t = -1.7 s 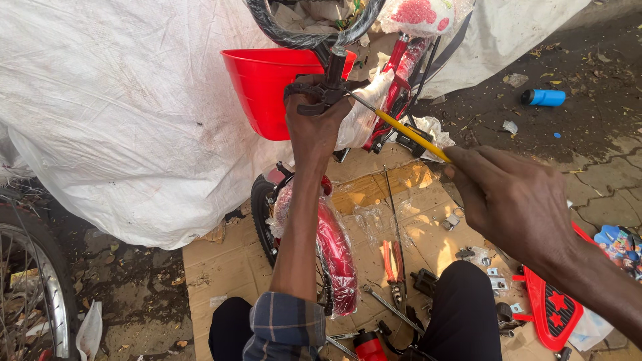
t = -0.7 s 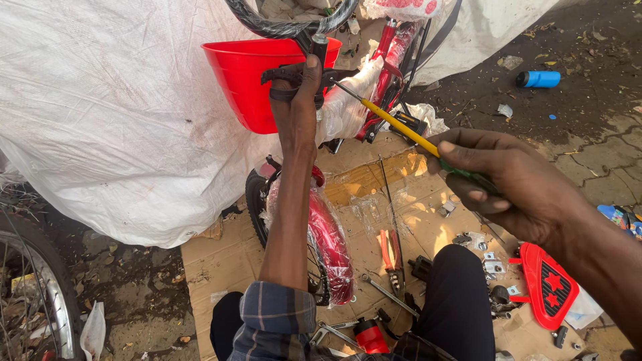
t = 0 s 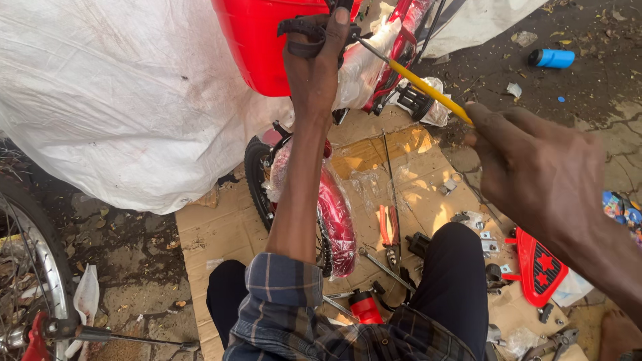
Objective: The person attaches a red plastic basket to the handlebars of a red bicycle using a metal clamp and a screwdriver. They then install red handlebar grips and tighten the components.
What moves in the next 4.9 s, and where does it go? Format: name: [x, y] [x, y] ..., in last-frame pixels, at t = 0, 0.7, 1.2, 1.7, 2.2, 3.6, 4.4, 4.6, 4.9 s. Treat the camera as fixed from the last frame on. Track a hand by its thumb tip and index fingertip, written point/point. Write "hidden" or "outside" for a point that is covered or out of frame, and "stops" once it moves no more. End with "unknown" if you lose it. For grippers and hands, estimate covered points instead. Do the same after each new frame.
yellow and green screwdriver: [441, 98] [447, 109] [445, 104] [453, 106] [448, 116] [445, 105] [443, 106] [433, 101] [432, 98]
left hand: [340, 21]/[338, 27] [343, 20]/[338, 22] [341, 20]/[337, 22] [340, 22]/[337, 25] [342, 25]/[340, 29] [345, 22]/[343, 30] [364, 50]/[347, 31] stops
right hand: [474, 141]/[482, 117] [487, 112]/[455, 116] [469, 132]/[465, 127] [491, 107]/[473, 113] [486, 122]/[460, 119] [478, 136]/[481, 108] [466, 145]/[464, 119] [467, 154]/[459, 123] [489, 152]/[460, 118]

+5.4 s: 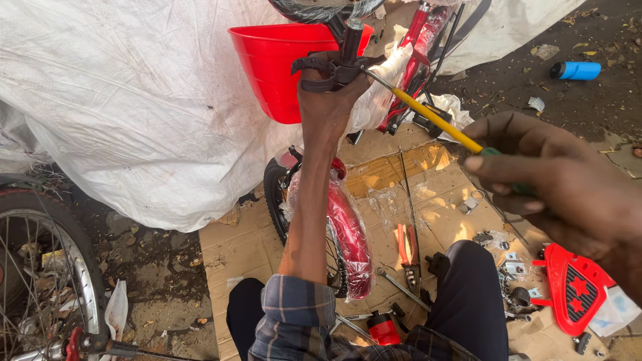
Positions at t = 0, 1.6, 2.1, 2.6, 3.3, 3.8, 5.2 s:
yellow and green screwdriver: [449, 129] [395, 274] stops
red water bottle with black cap: [384, 331] [393, 349] [348, 174] [246, 115] [264, 80] [270, 76] [312, 70]
small red bicycle with red basket: [365, 110] [365, 110] [365, 110] [365, 110] [365, 110] [365, 110] [346, 119]
black plastic bottle holder: [326, 71] hidden [289, 69] [289, 69] [310, 72] [306, 75] [328, 78]
right hand: [484, 153]/[476, 140] [379, 335]/[381, 314] [390, 181]/[360, 88] [316, 35]/[309, 3] [314, 95]/[311, 81] [310, 94]/[315, 86] [329, 251]/[367, 208]

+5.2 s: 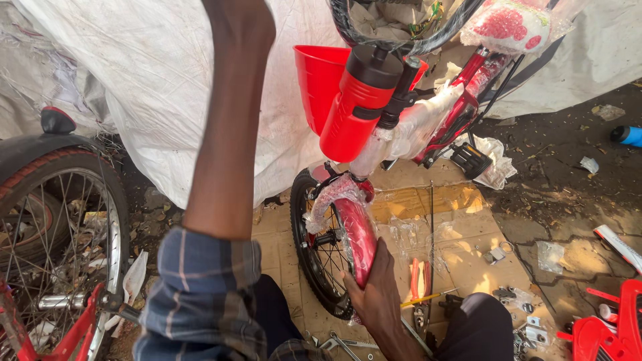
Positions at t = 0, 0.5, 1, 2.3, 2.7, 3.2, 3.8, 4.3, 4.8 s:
red water bottle with black cap: [360, 103] [391, 101] [407, 100] [419, 113] [438, 103] [480, 113] [469, 105] [469, 105] hidden
small red bicycle with red basket: [381, 148] [377, 138] [356, 155] [347, 167] [373, 151] [418, 169] [409, 158] stops
black brake cable: [431, 231] [431, 231] [431, 231] [412, 232] [457, 217] [612, 330] [484, 150] hidden outside
black plastic bottle holder: [373, 112] [388, 101] [396, 95] [400, 108] hidden hidden hidden hidden hidden
left hand: [236, 14]/[249, 15] [387, 4]/[372, 46] unknown
right hand: [340, 268]/[385, 234] [369, 238]/[388, 192] [383, 221]/[386, 193] [420, 262]/[428, 270] [470, 248]/[464, 243] [577, 285]/[550, 277] [581, 232]/[574, 210] [516, 184]/[508, 133] [312, 18]/outside

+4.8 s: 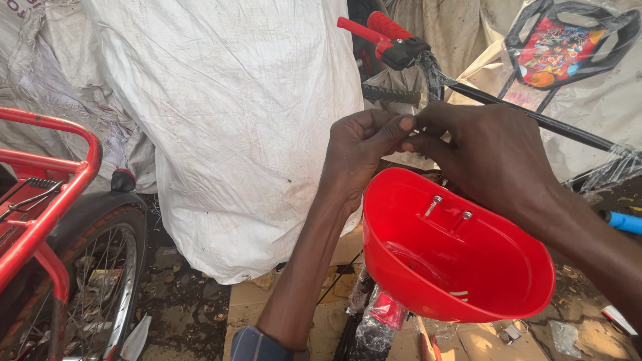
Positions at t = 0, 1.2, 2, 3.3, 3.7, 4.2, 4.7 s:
small red bicycle with red basket: [456, 241] [464, 231] [479, 244] [488, 257] [488, 251] stops
black brake cable: [419, 132] [494, 190] hidden [432, 87] [446, 87] [463, 88] [455, 96]
left hand: [406, 122]/[408, 126] [389, 58]/[393, 34] [404, 106]/[425, 57] [420, 82]/[429, 57] [413, 82]/[427, 52] [411, 83]/[421, 56] [389, 73]/[345, 31]
right hand: [413, 146]/[417, 126] [480, 76]/[484, 68] [456, 132]/[458, 122] [435, 101]/[444, 100] [459, 95]/[467, 98] [493, 110]/[484, 96] [486, 115]/[471, 85]

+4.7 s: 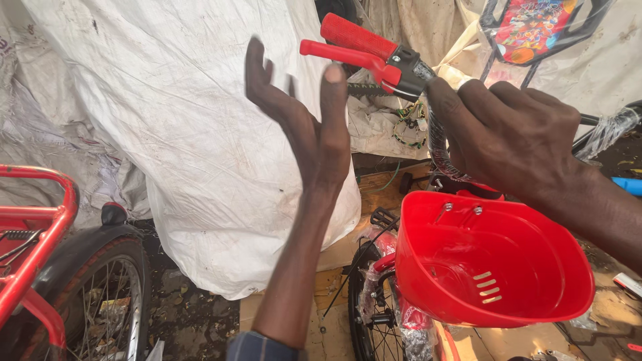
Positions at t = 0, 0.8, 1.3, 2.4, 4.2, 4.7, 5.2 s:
black brake cable: [416, 95] [414, 97] [427, 90] [420, 95] hidden hidden [465, 143]
left hand: [343, 75]/[291, 33] [330, 30]/[362, 27] [353, 76]/[298, 45] [358, 72]/[378, 70] unknown
right hand: [456, 110]/[434, 79] [448, 109]/[434, 88] [459, 110]/[439, 88] [443, 112]/[428, 90] [527, 277]/[520, 276] [416, 337]/[427, 325] outside/[420, 330]

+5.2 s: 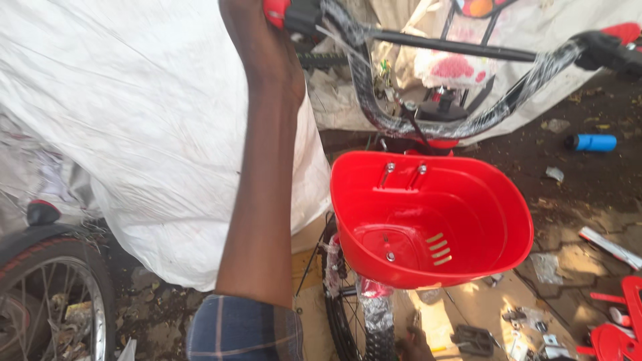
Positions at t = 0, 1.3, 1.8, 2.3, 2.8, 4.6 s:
small red bicycle with red basket: hidden [424, 210] [429, 207] [427, 211] [427, 206] [434, 196]
red-handled pliers: hidden [413, 336] [354, 166] [338, 142] [354, 127] hidden
right hand: [402, 353]/[400, 317] outside/[416, 307] [334, 192]/[325, 183] [313, 165]/[311, 157] [352, 139]/[343, 122] [485, 310]/[467, 287]

